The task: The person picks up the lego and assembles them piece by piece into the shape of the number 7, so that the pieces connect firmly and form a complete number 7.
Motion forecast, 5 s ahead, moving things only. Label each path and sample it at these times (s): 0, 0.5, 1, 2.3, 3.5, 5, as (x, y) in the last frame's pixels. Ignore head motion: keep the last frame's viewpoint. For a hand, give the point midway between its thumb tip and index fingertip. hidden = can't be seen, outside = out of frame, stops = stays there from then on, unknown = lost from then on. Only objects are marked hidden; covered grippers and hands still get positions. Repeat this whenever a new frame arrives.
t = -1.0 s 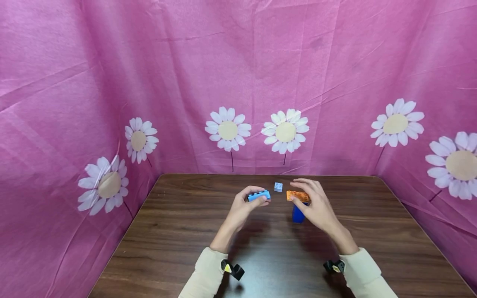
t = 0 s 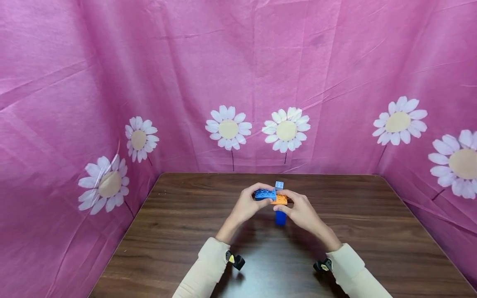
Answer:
right hand: (280, 201) (279, 201) (281, 202) (281, 201) (284, 187) (283, 183)

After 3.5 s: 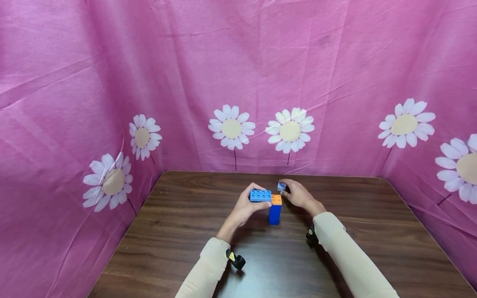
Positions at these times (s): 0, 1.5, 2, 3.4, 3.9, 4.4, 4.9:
left hand: (273, 199) (275, 195) (275, 194) (275, 194) (276, 193) (268, 192) (267, 186)
right hand: (287, 188) (286, 185) (283, 193) (283, 195) (282, 195) (284, 194) (286, 198)

